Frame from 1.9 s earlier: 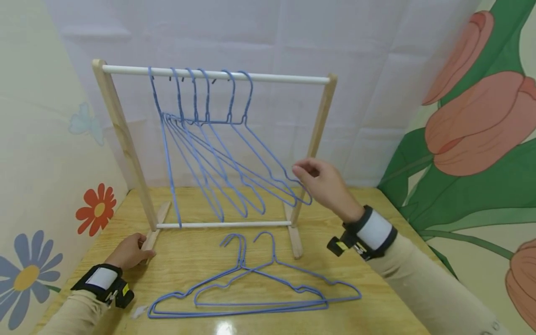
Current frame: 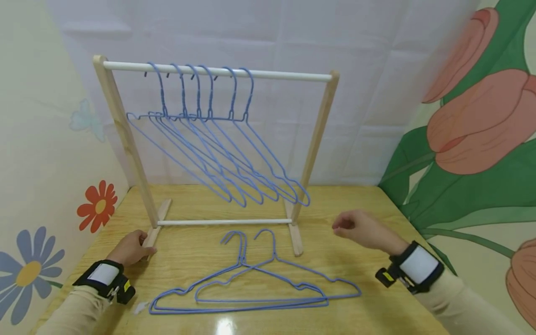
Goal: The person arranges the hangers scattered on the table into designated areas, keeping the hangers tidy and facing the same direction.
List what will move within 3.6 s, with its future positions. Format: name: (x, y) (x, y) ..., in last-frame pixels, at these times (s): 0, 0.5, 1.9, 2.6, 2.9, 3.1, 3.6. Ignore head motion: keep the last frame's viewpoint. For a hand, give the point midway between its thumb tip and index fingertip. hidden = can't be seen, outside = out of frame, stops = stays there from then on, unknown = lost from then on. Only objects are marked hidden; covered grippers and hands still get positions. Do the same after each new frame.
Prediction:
blue wire hanger: (276, 282) (276, 282) (277, 282) (279, 281) (279, 279) (280, 277) (282, 273)
right hand: (345, 233) (343, 254) (334, 278) (336, 272) (338, 271) (339, 268) (342, 259)

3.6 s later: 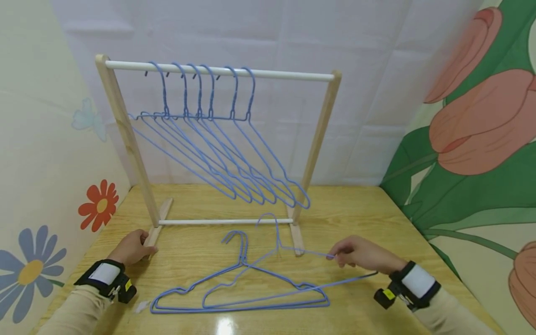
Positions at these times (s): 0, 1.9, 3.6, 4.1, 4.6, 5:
blue wire hanger: (283, 273) (313, 155) (278, 152) (278, 153) stops
right hand: (343, 260) (375, 170) (331, 166) (330, 166) (354, 170) (358, 193)

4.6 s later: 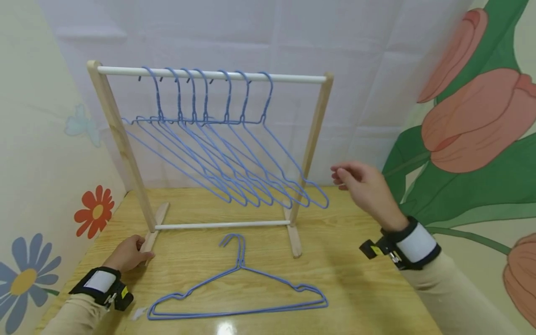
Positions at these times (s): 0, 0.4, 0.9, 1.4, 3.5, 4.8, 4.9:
blue wire hanger: (240, 292) (240, 292) (240, 292) (240, 292) (242, 287) (253, 252) (254, 251)
right hand: (346, 169) (350, 191) (329, 238) (312, 266) (301, 278) (311, 245) (313, 242)

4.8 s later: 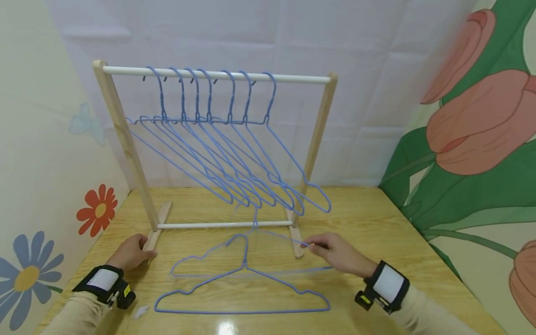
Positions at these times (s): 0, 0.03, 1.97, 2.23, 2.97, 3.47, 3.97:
blue wire hanger: (255, 253) (257, 251) (318, 153) (315, 142) (293, 152) (289, 155) (287, 156)
right hand: (315, 246) (317, 244) (384, 171) (376, 162) (350, 163) (343, 168) (340, 173)

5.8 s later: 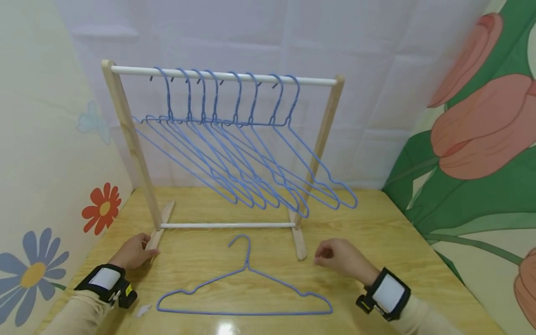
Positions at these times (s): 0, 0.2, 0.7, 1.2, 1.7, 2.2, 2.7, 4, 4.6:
blue wire hanger: (246, 294) (246, 294) (246, 294) (247, 294) (247, 293) (248, 293) (247, 283) (286, 213) (307, 197)
right hand: (327, 261) (320, 276) (314, 291) (314, 299) (312, 297) (309, 293) (308, 275) (338, 230) (361, 215)

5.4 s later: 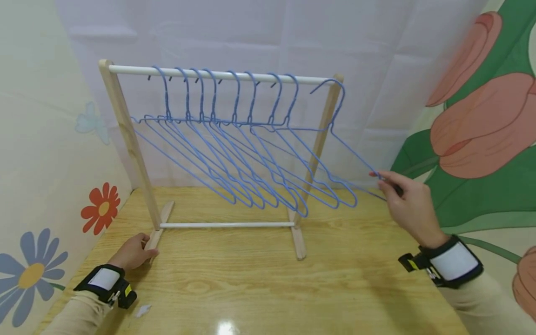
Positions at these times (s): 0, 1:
blue wire hanger: (328, 156) (309, 153)
right hand: (387, 178) (364, 168)

